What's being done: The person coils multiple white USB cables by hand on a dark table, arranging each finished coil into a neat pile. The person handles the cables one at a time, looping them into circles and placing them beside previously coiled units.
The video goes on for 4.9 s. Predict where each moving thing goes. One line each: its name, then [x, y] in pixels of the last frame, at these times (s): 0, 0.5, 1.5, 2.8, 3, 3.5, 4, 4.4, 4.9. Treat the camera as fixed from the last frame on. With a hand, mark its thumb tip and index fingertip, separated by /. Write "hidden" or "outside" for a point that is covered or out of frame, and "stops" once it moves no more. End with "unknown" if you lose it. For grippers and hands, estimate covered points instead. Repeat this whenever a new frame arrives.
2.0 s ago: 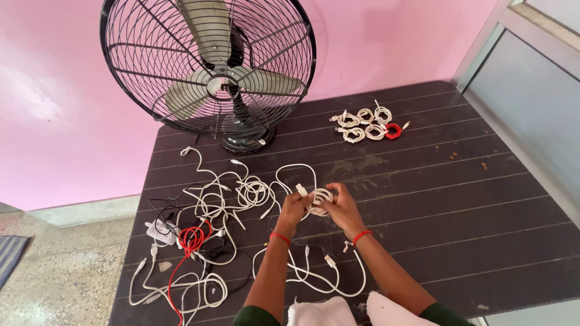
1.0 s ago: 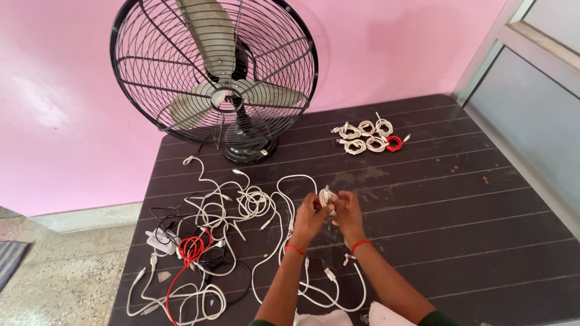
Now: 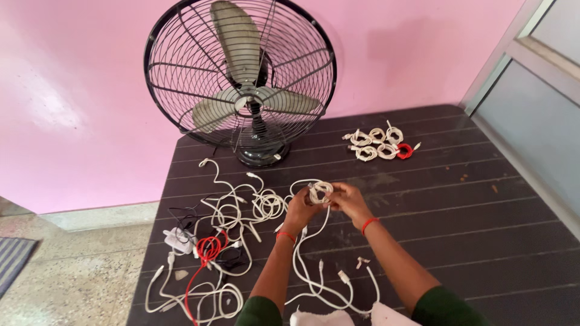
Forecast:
white USB cable: [320, 192] [332, 199] [436, 150] [404, 137] [407, 132] stops
left hand: [327, 206]/[317, 190] [332, 214]/[324, 196] [434, 176]/[417, 156] [406, 163]/[388, 143] [408, 164]/[393, 143] [403, 165]/[393, 145] [413, 161]/[398, 139] [416, 169]/[415, 140] [361, 206]/[353, 178]
right hand: [328, 194]/[327, 190] [339, 200]/[342, 195] [437, 156]/[439, 153] [399, 154]/[401, 143] [399, 147]/[403, 136] [390, 158]/[397, 143] [409, 156]/[411, 140] [418, 145]/[412, 137] [369, 196]/[368, 175]

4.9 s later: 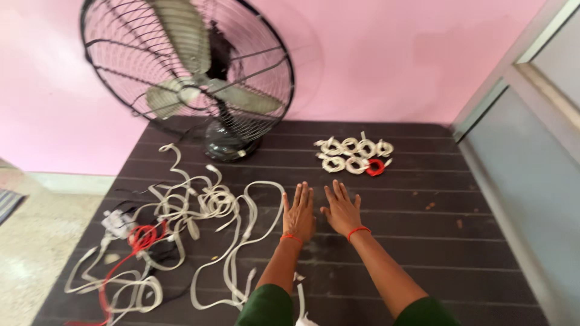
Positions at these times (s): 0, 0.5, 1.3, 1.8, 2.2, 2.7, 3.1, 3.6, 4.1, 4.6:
thick white USB cable: [251, 213] [256, 222] [230, 198] [252, 177] [229, 189] [234, 165] [217, 201] [223, 203] [228, 198] [229, 187]
left hand: [313, 218]/[310, 188] [246, 241]/[238, 222] [245, 184]/[251, 189] [217, 191]/[217, 197] [229, 175]/[226, 195] [217, 181]/[218, 201] [189, 157]/[196, 161] [221, 176]/[233, 182] [227, 188]/[249, 215] [210, 168]/[228, 167]
right hand: [323, 209]/[327, 187] [266, 231]/[263, 215] [255, 149]/[257, 151] [324, 152]/[324, 150] [242, 185]/[245, 182] [259, 158]/[258, 162] [233, 214]/[233, 220] [230, 203]/[234, 201] [250, 174]/[254, 175] [259, 195]/[258, 204]

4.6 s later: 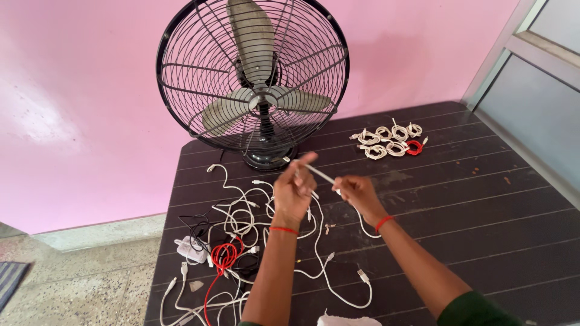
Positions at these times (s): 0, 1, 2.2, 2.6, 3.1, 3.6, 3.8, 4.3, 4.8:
thick white USB cable: [319, 174] [325, 197] [285, 191] [302, 205] [326, 205] [286, 192] [274, 195] [309, 209] [323, 207]
left hand: [294, 161]/[312, 157] [312, 178]/[342, 201] [240, 172]/[282, 165] [282, 178]/[312, 202] [319, 190]/[346, 212] [251, 175]/[276, 166] [242, 182]/[269, 182] [295, 186]/[320, 210] [323, 196]/[342, 214]
right hand: [336, 181]/[334, 191] [335, 167]/[335, 175] [312, 227]/[314, 227] [319, 200]/[321, 199] [328, 176]/[329, 179] [322, 212]/[324, 221] [318, 228]/[320, 228] [323, 190]/[324, 190] [329, 188]/[332, 199]

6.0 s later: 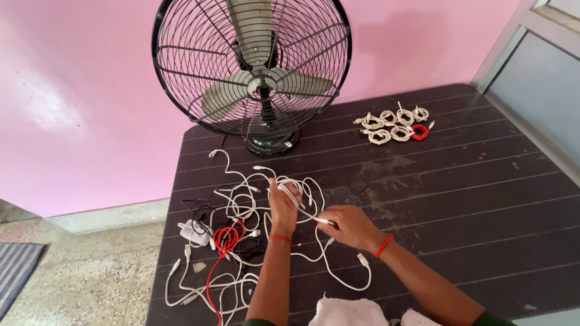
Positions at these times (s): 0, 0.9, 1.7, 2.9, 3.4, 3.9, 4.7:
thick white USB cable: [293, 197] [327, 218] [326, 216] [324, 199] [329, 204] [331, 205] [323, 204]
left hand: [270, 182]/[291, 186] [323, 224]/[338, 224] [318, 199]/[330, 210] [321, 200]/[320, 196] [323, 195]/[323, 202] [326, 196]/[323, 209] [318, 198]/[318, 203]
right hand: [319, 225]/[321, 221] [324, 205]/[328, 208] [328, 201]/[329, 201] [335, 201]/[334, 195] [336, 206]/[336, 201] [339, 205]/[337, 199] [325, 206]/[326, 202]

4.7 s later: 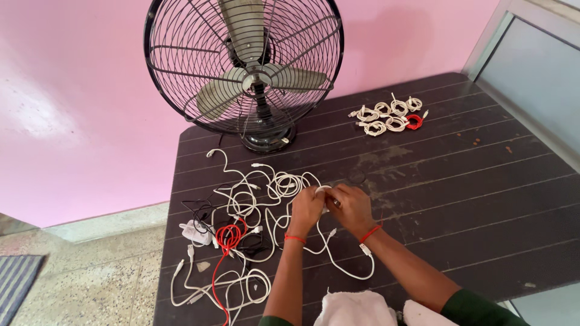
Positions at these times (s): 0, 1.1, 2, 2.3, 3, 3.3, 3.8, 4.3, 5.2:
thick white USB cable: [324, 196] [323, 191] [318, 200] [324, 199] [322, 206] [324, 211] [335, 212] [338, 210] [321, 203]
left hand: [319, 190]/[319, 195] [318, 184]/[319, 186] [315, 186]/[318, 197] [317, 188]/[321, 198] [315, 185]/[322, 200] [319, 191]/[324, 202] [334, 207]/[332, 209] [332, 204]/[327, 190] [317, 197]/[312, 200]
right hand: [326, 197]/[327, 193] [325, 197]/[326, 187] [321, 206]/[322, 192] [323, 207]/[322, 190] [328, 197]/[327, 191] [324, 203]/[324, 196] [331, 180]/[337, 179] [334, 185]/[332, 191] [330, 204]/[330, 207]

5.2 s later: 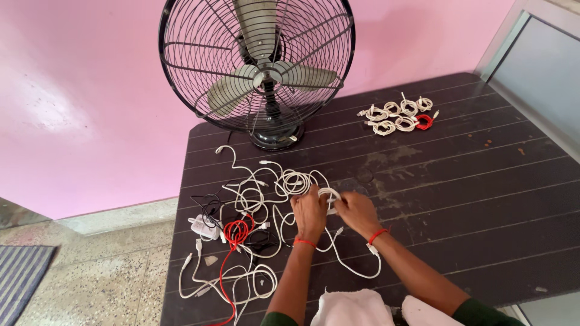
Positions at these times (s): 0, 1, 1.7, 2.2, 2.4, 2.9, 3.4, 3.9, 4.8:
thick white USB cable: [329, 200] [332, 203] [348, 197] [336, 180] [340, 178] [342, 180] [347, 186] [339, 191] [365, 186]
left hand: [325, 194]/[320, 197] [325, 186]/[333, 198] [346, 190]/[342, 188] [328, 173]/[325, 184] [330, 177]/[333, 183] [335, 180]/[335, 182] [337, 179]/[341, 182] [333, 185]/[336, 189] [358, 179]/[358, 179]
right hand: [337, 201]/[338, 204] [330, 202]/[334, 194] [344, 176]/[342, 172] [343, 191]/[345, 179] [355, 180]/[355, 175] [358, 177]/[349, 181] [361, 179]/[354, 185] [341, 189]/[342, 185] [374, 179]/[367, 184]

